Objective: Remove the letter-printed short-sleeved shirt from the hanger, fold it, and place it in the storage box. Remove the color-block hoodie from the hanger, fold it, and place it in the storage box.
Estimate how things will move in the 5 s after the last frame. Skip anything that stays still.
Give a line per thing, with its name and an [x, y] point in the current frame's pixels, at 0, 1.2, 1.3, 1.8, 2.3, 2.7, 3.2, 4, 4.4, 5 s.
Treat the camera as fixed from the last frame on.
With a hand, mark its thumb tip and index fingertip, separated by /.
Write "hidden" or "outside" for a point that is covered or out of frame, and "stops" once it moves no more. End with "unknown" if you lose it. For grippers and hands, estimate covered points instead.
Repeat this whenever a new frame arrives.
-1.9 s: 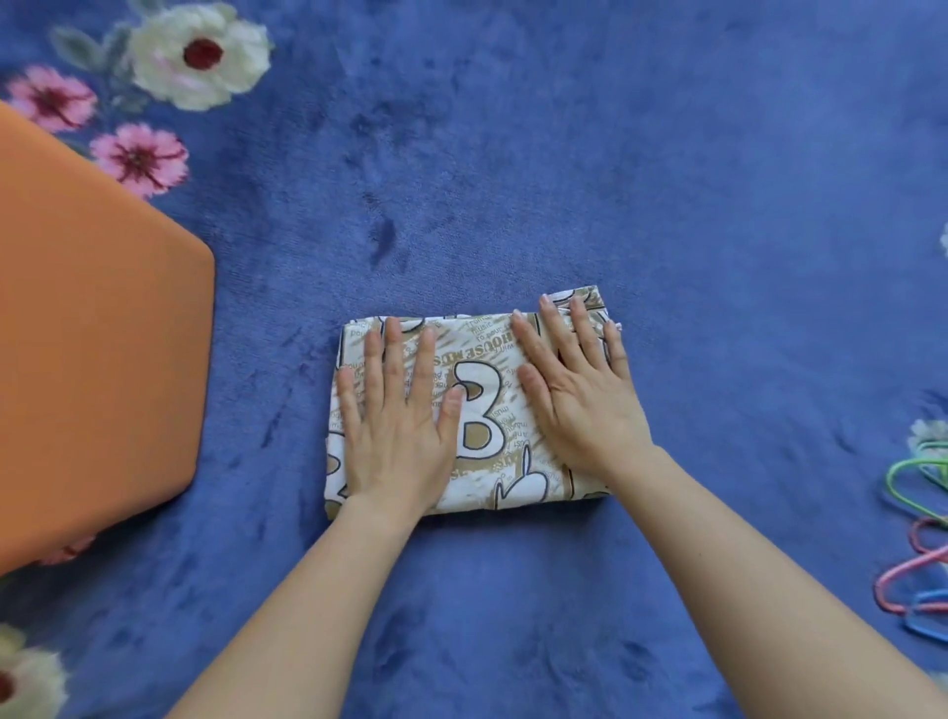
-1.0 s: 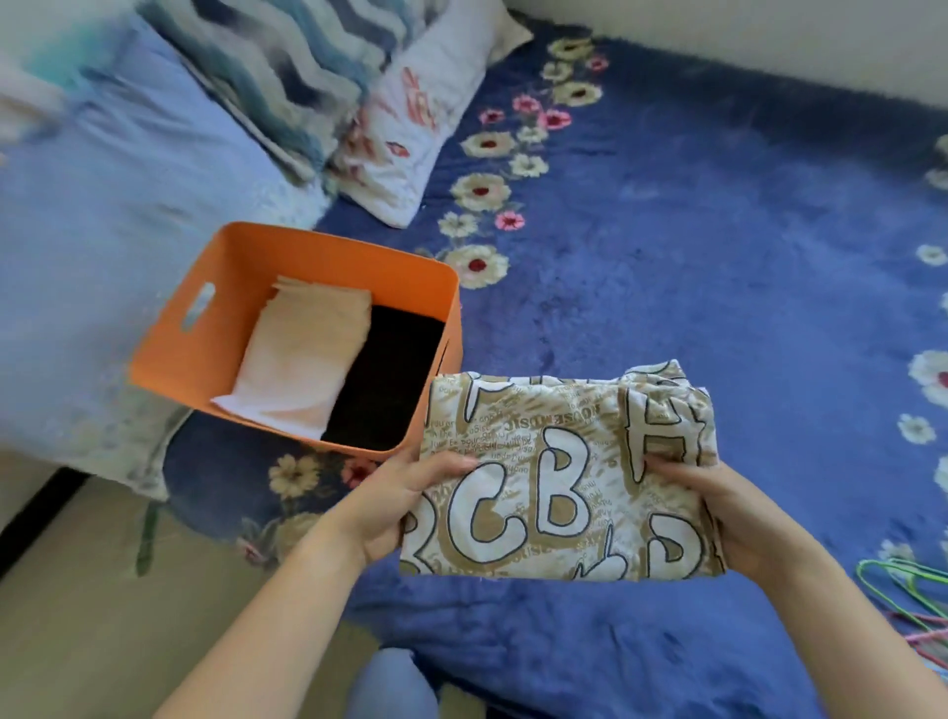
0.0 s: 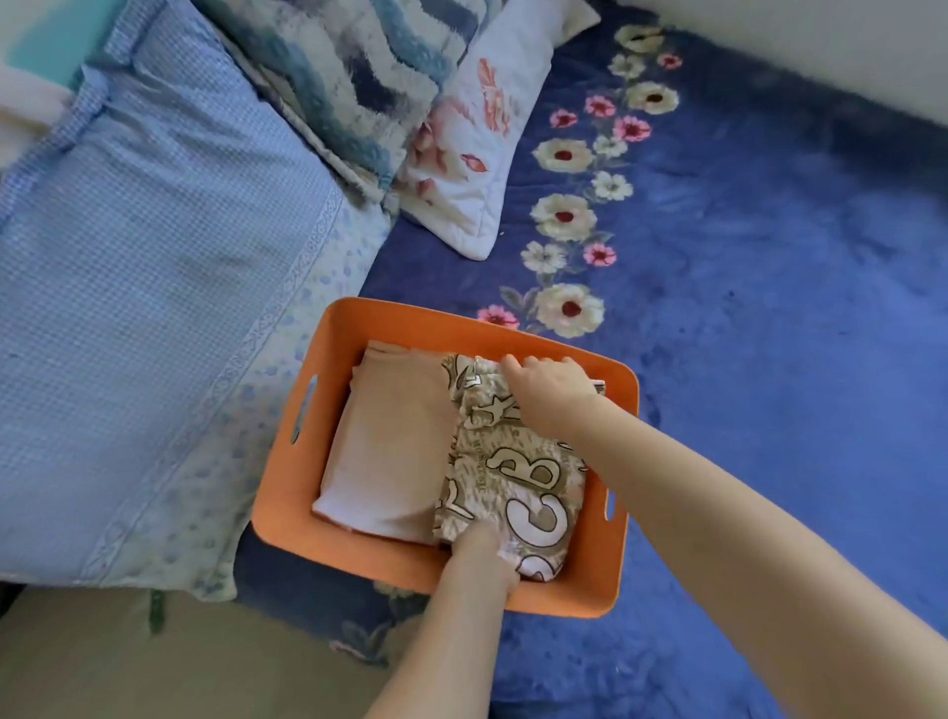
beige letter-printed shirt: [515, 464] [512, 468] [512, 465] [535, 465] stops
left hand: [495, 536]/[515, 529] [536, 545]/[454, 488] [522, 539]/[454, 487] [675, 618]/[648, 551] outside unknown
right hand: [533, 394]/[510, 366] [511, 421]/[484, 375] [526, 429]/[497, 384] [795, 635]/[789, 543] outside unknown

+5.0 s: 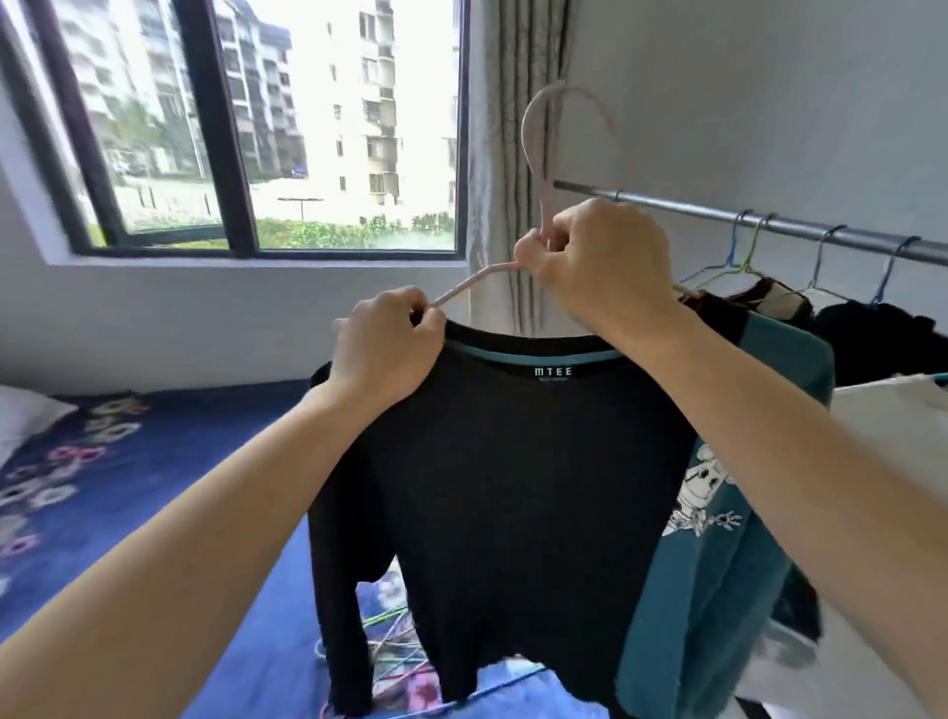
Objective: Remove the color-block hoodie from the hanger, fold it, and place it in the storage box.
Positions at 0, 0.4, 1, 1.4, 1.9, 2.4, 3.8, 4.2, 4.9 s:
black and teal color-block sweatshirt: [541, 511] [191, 477] [69, 441] [52, 454] [203, 601] [218, 620] [41, 561] [71, 570] [107, 447]
pale pink clothes hanger: [536, 274] [123, 200] [94, 197] [237, 242] [334, 565] [433, 612] [394, 643] stops
left hand: [429, 302]/[433, 324] outside outside outside [162, 504]/[153, 525] [167, 524]/[183, 534] outside outside/[10, 458] outside
right hand: [522, 228]/[539, 266] [171, 159]/[220, 215] [199, 197]/[196, 241] [255, 279]/[218, 297] [338, 520]/[330, 519] [434, 569]/[423, 572] [43, 394]/[30, 399] outside [103, 329]/[86, 335]

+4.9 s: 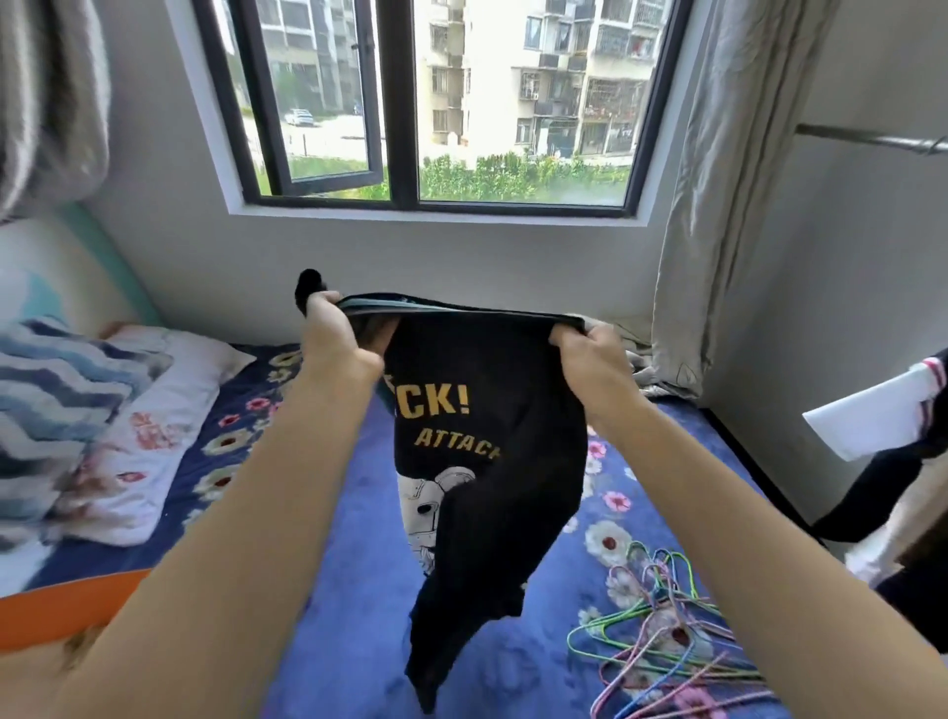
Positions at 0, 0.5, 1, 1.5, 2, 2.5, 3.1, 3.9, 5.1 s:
black and teal color-block sweatshirt: [481, 452] [472, 515] [456, 517] [454, 476] [440, 427] [446, 637] [446, 652] [433, 605] [437, 619]
left hand: [347, 292]/[360, 291] [298, 440]/[315, 437] [211, 420]/[231, 417] [277, 357]/[304, 361] [284, 440]/[286, 440] outside outside [370, 518]/[361, 501] [419, 537]/[403, 518]
right hand: [549, 334]/[535, 341] [554, 392]/[546, 387] [634, 405]/[639, 413] [649, 400]/[650, 394] [651, 420]/[639, 393] [618, 713]/[598, 667] outside [480, 507]/[480, 492] [479, 539]/[486, 518]

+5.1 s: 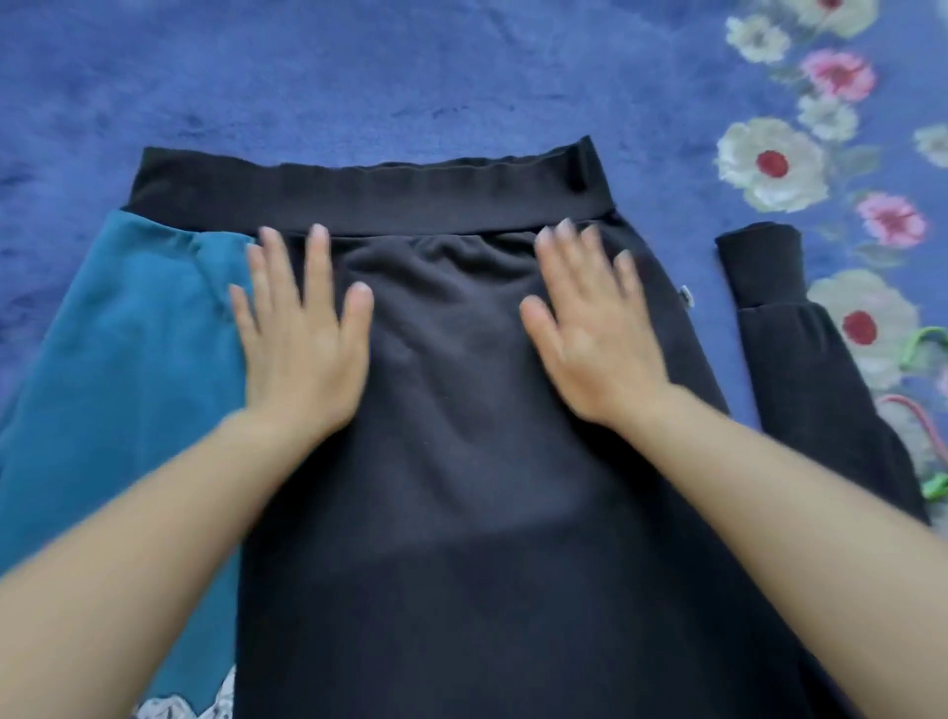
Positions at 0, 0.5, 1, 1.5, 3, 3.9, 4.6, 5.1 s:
black and teal color-block sweatshirt: [415, 489] [446, 501] outside [455, 660] [420, 532] [388, 567] [374, 569] [357, 552]
left hand: [359, 292]/[310, 234] [713, 645]/[671, 554] outside/[876, 673] outside [427, 427]/[391, 348] outside outside outside
right hand: [532, 304]/[551, 245] [809, 425]/[843, 408] unknown

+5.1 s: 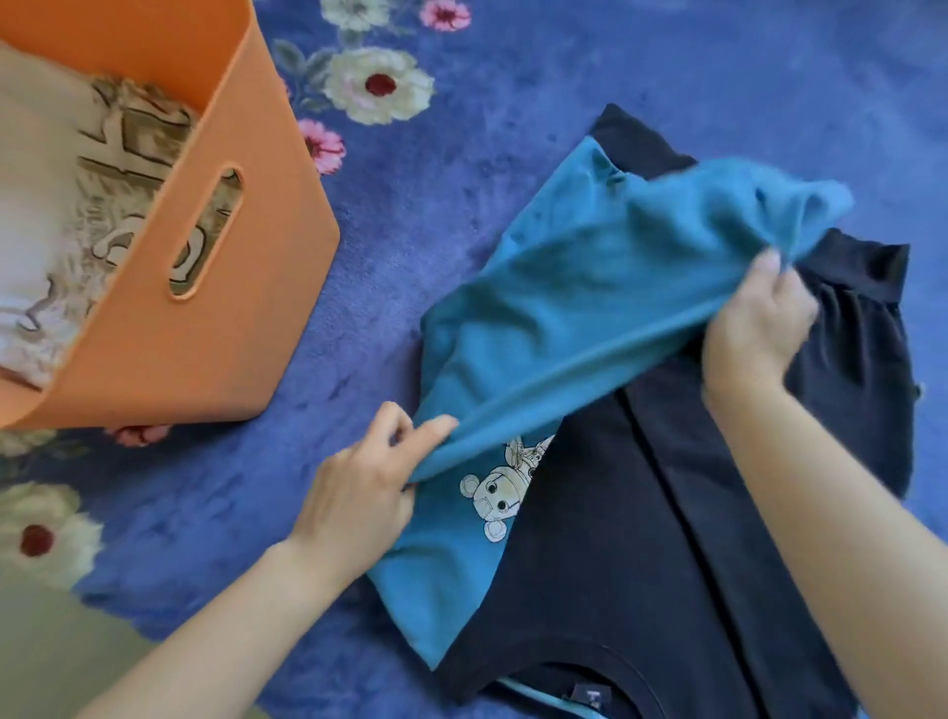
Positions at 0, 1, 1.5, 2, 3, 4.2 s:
black and teal color-block sweatshirt: [652, 415] [652, 425] [628, 437] [628, 437] [574, 586] [581, 494]
left hand: [395, 499]/[445, 426] [518, 529]/[493, 534] [529, 471]/[511, 402] [419, 682]/[477, 558] outside [557, 326]/[557, 282]
right hand: [766, 264]/[718, 272] [807, 366]/[861, 357] [676, 449]/[704, 396] outside/[750, 683] outside [840, 467]/[881, 441]

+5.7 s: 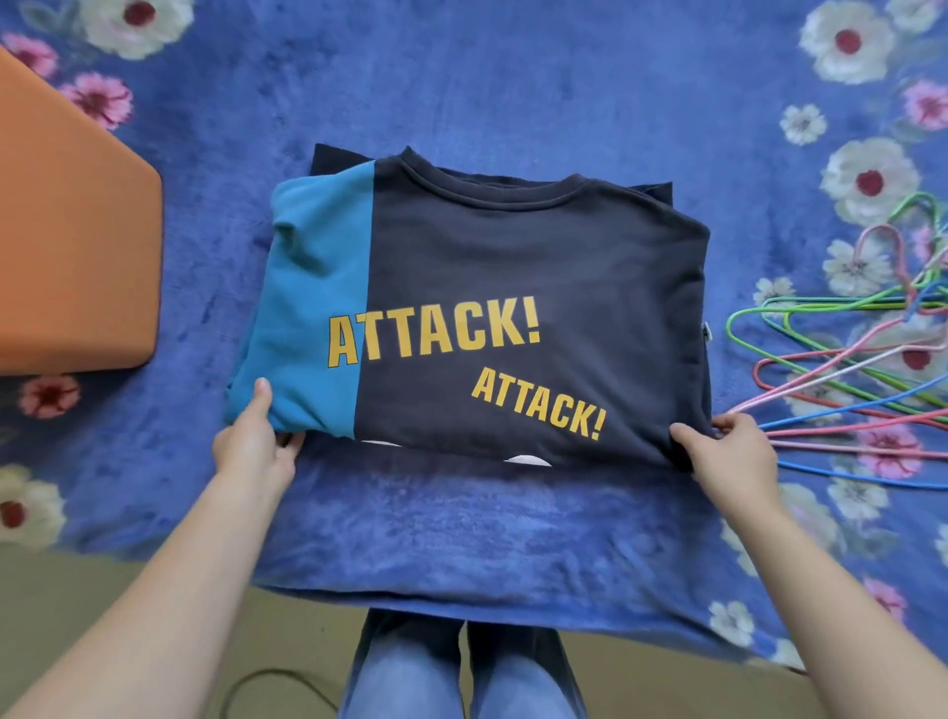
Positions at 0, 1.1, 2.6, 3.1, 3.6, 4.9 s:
black and teal color-block sweatshirt: [481, 319] [477, 338] [357, 317] [356, 317] [356, 317] [372, 297]
left hand: [264, 376]/[261, 386] [536, 382]/[501, 325] [354, 243]/[356, 196] [323, 351]/[299, 290] [310, 349]/[300, 294] [242, 256]/[265, 285]
right hand: [677, 424]/[704, 423] [651, 399]/[625, 386] [350, 369]/[381, 309] [379, 257]/[388, 208] [406, 386]/[404, 336] [459, 267]/[456, 296]

